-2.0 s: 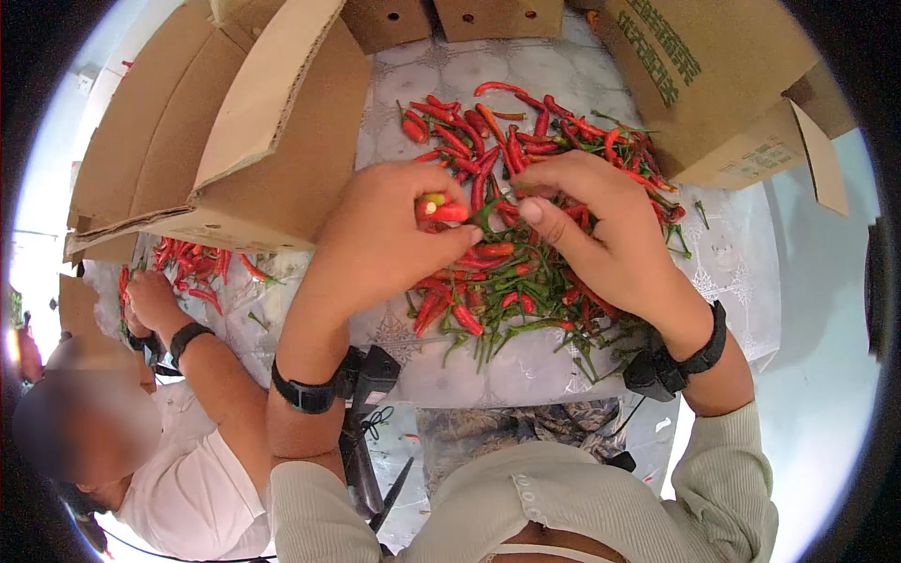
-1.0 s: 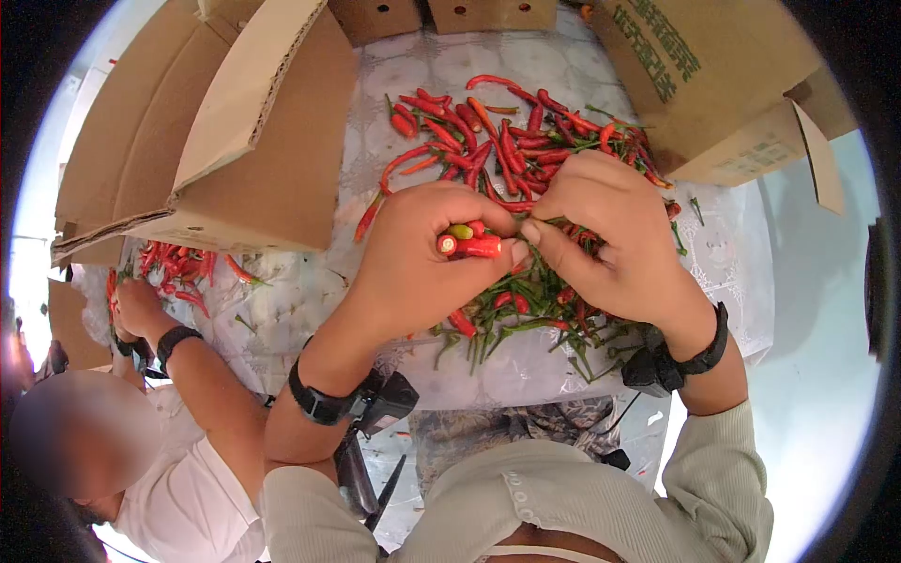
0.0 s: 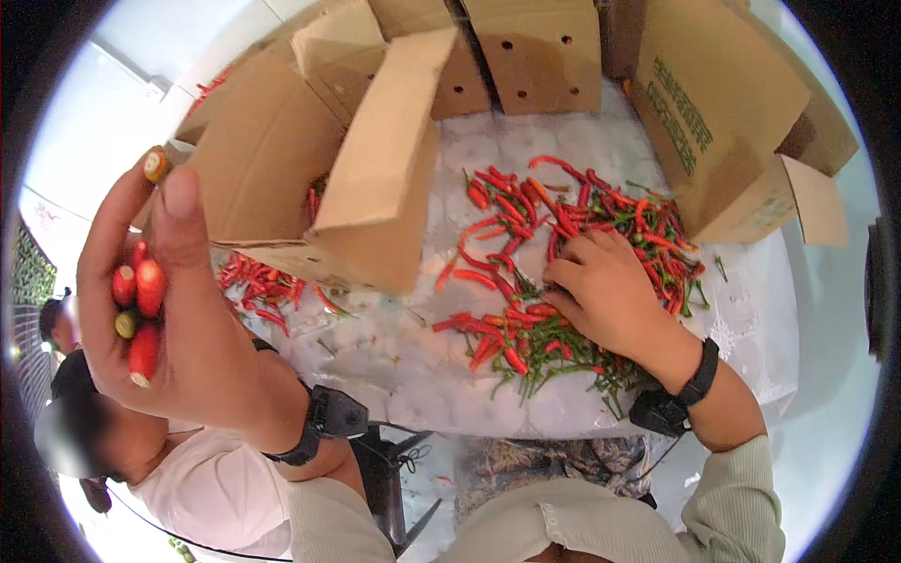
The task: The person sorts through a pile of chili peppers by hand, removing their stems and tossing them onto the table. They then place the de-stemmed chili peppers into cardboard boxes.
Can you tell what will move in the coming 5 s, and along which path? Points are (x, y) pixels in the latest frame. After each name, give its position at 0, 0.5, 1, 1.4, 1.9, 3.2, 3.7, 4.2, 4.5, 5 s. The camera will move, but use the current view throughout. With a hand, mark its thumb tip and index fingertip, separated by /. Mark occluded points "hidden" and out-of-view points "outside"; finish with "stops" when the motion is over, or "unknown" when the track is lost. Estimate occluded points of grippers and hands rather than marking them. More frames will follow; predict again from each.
bunch of red chilies with one green chili: (139, 298) (467, 311) (507, 254) (514, 267) (513, 272) (680, 261) hidden hidden hidden hidden
long curved red chili: hidden (554, 245) (544, 285) (523, 312) (524, 277) hidden hidden hidden hidden hidden
left hand: (180, 163)/(146, 161) (535, 281)/(518, 261) (541, 247)/(551, 261) (553, 267)/(557, 275) (523, 243)/(546, 259) (711, 277)/(699, 225) (507, 282)/(482, 228) (522, 243)/(518, 225) (534, 264)/(540, 257) (564, 286)/(558, 256)
right hand: (562, 295)/(558, 279) (600, 242)/(591, 229) (580, 257)/(583, 244) (574, 265)/(585, 258) (582, 261)/(584, 231) (682, 222)/(656, 222) unknown

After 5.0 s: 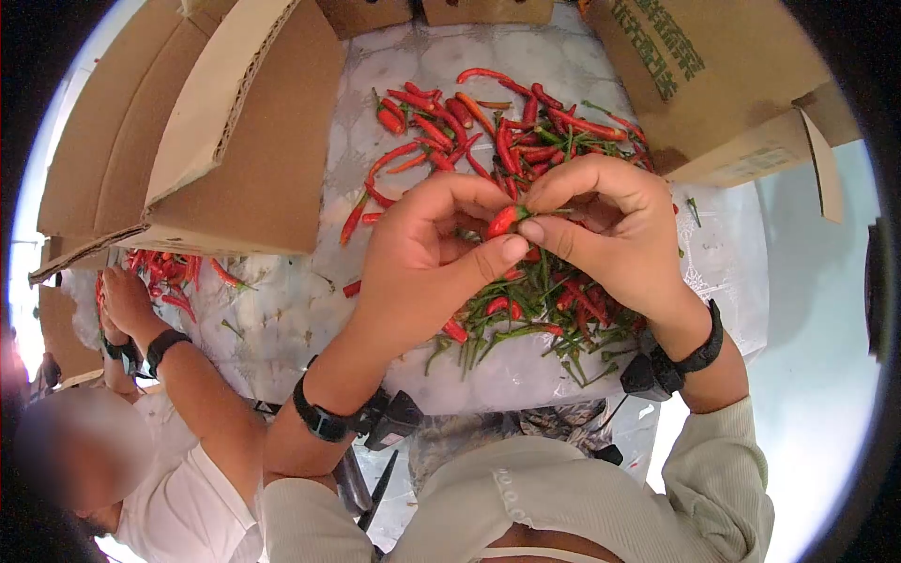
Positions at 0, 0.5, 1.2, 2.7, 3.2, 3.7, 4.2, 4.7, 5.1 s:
bunch of red and orange chilies: (504, 221) (505, 283) (474, 239) (483, 228) (376, 177) (410, 193) (444, 213) (367, 193) (429, 235)
small orange-red chili: hidden hidden hidden hidden (477, 257) (477, 257) (480, 243) (483, 232) (500, 229)
slender red chili: hidden hidden hidden hidden (485, 195) (504, 199) (468, 270) hidden hidden
left hand: (516, 236)/(504, 192) (509, 231)/(513, 243) (476, 207)/(488, 208) (489, 240)/(484, 217) (408, 175)/(407, 169) (449, 211)/(438, 191) (473, 221)/(466, 215) (427, 188)/(431, 180) (492, 238)/(484, 219)
right hand: (531, 226)/(535, 208) (529, 226)/(527, 226) (619, 132)/(611, 106) (526, 238)/(533, 198) (530, 210)/(524, 197) (520, 239)/(544, 214) (498, 258)/(494, 238) (506, 245)/(506, 225) (516, 237)/(517, 219)

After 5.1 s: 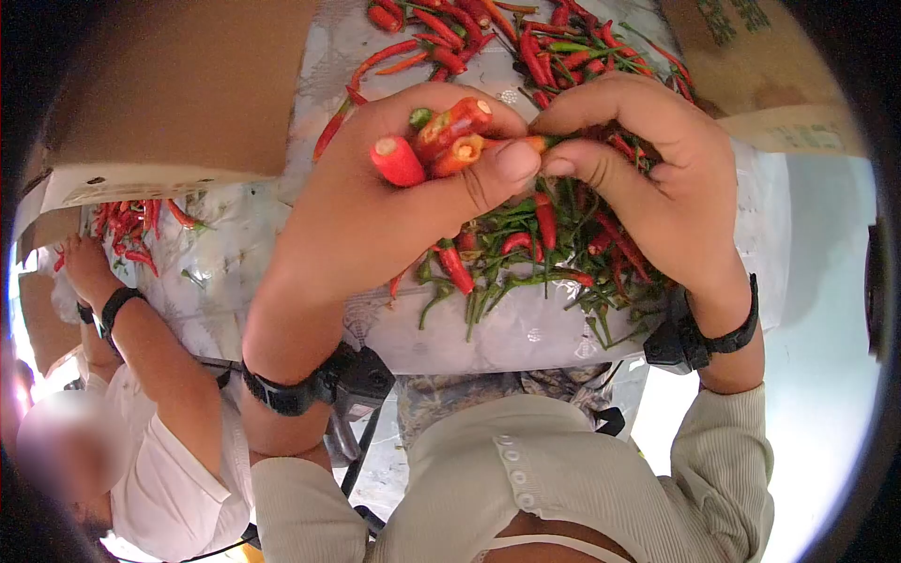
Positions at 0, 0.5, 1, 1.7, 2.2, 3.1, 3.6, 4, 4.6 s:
bunch of red and orange chilies: (432, 142) (429, 173) (349, 99) (428, 135) (429, 115) (263, 90) (350, 196) (366, 143) (362, 96)
small orange-red chili: (532, 144) (557, 205) (405, 100) hidden hidden hidden hidden hidden hidden
left hand: (529, 149)/(512, 126) (556, 205)/(533, 194) (452, 91)/(451, 102) (528, 157)/(509, 122) (485, 125)/(467, 109) (351, 51)/(354, 65) (362, 233)/(331, 184) (396, 153)/(364, 126) (407, 89)/(409, 77)
right hand: (556, 155)/(561, 130) (583, 218)/(573, 192) (576, 255)/(561, 248) (553, 157)/(559, 139) (526, 142)/(548, 134) (431, 228)/(432, 198) (451, 192)/(436, 160) (518, 124)/(523, 95) (477, 5)/outside

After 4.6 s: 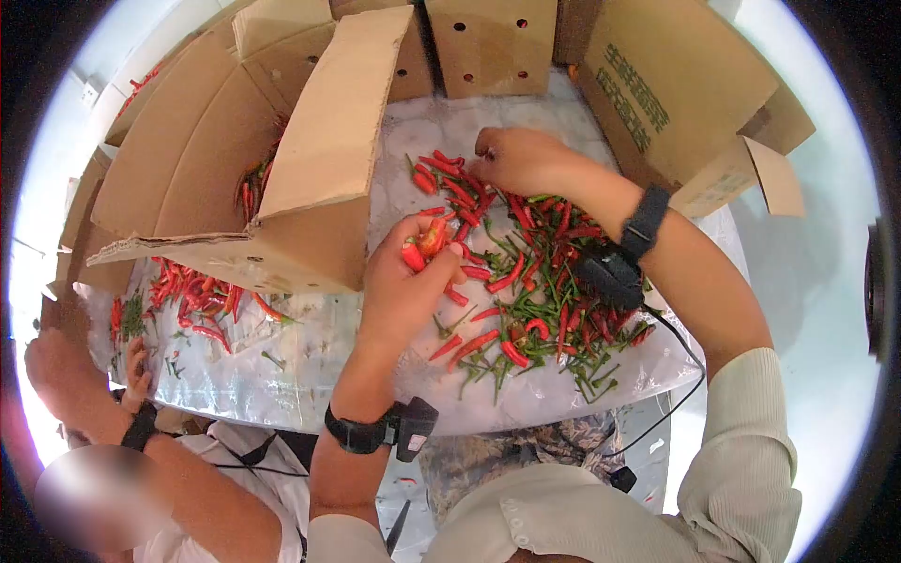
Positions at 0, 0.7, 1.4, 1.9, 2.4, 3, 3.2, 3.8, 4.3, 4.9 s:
bunch of red and orange chilies: (425, 243) (378, 234) (379, 234) (377, 237) (394, 244) (447, 256) (417, 245) (447, 270) (469, 295) (478, 306)
handful of red chilies: (450, 180) (434, 166) (467, 155) (515, 141) (796, 96) hidden hidden hidden hidden hidden
short red chili with green stem: hidden hidden hidden (400, 190) (400, 190) (400, 190) (424, 202) (527, 260) (542, 293) (538, 312)
left hand: (451, 240)/(450, 232) (405, 221)/(397, 216) (407, 220)/(400, 215) (412, 228)/(400, 219) (434, 237)/(423, 224) (479, 261)/(466, 251) (451, 235)/(439, 230) (501, 256)/(488, 248) (520, 282)/(500, 284) (539, 304)/(510, 304)
right hand: (482, 175)/(487, 156) (441, 171)/(452, 152) (421, 188)/(429, 178) (490, 134)/(487, 136) (785, 80)/(780, 72) (543, 161)/(532, 126) (412, 191)/(420, 176) (527, 269)/(528, 253) (543, 302)/(543, 281) (545, 317)/(539, 310)

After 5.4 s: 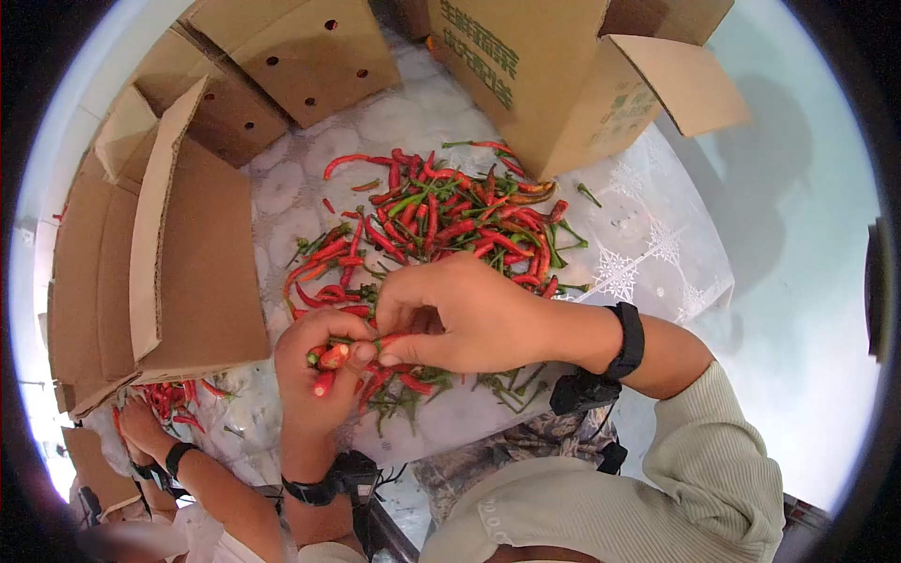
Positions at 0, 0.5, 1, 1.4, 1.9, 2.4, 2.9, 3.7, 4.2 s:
bunch of red and orange chilies: (328, 365) (306, 373) (297, 321) (296, 320) (300, 324) (308, 325) (307, 318) (315, 320) (325, 329)
short red chili with green stem: (393, 342) (386, 361) hidden hidden hidden hidden hidden hidden hidden
left hand: (377, 342)/(359, 339) (365, 363)/(354, 356) (320, 304)/(303, 296) (318, 305)/(299, 299) (314, 311)/(300, 309) (323, 311)/(304, 301) (337, 301)/(314, 288) (341, 300)/(323, 293) (351, 311)/(335, 312)
right hand: (391, 356)/(395, 332) (395, 365)/(385, 352) (536, 218)/(529, 203) (462, 176)/(463, 157) (504, 203)/(497, 187) (500, 255)/(507, 217) (434, 242)/(429, 221) (471, 206)/(460, 190) (465, 236)/(447, 216)

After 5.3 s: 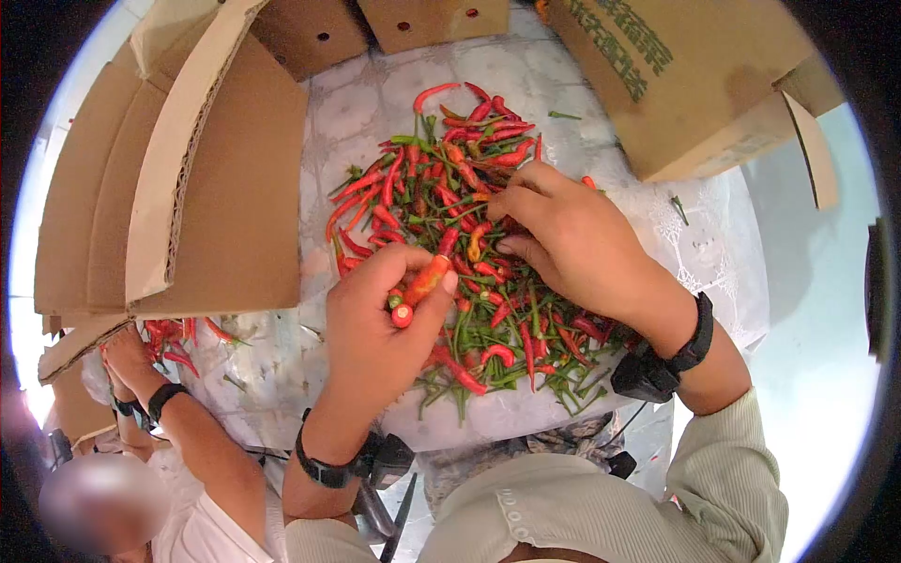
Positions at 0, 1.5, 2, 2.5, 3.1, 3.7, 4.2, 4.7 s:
bunch of red and orange chilies: (417, 290) (422, 354) (415, 364) (384, 316) (428, 297) (427, 290) (432, 302) (361, 263)
thin pointed orange-red chili: (538, 148) (538, 148) (538, 148) (538, 148) (529, 148) (457, 231) (481, 247) (611, 164)
left hand: (448, 278)/(430, 270) (464, 340)/(462, 325) (467, 371)/(457, 358) (445, 317)/(425, 308) (467, 305)/(447, 284) (468, 296)/(447, 275) (480, 323)/(469, 291) (422, 264)/(402, 250)
right hand: (519, 241)/(504, 210) (497, 344)/(493, 317) (496, 370)/(487, 350) (563, 187)/(549, 193) (539, 174)/(555, 172) (481, 274)/(483, 254) (476, 303)/(495, 304) (587, 187)/(569, 193)

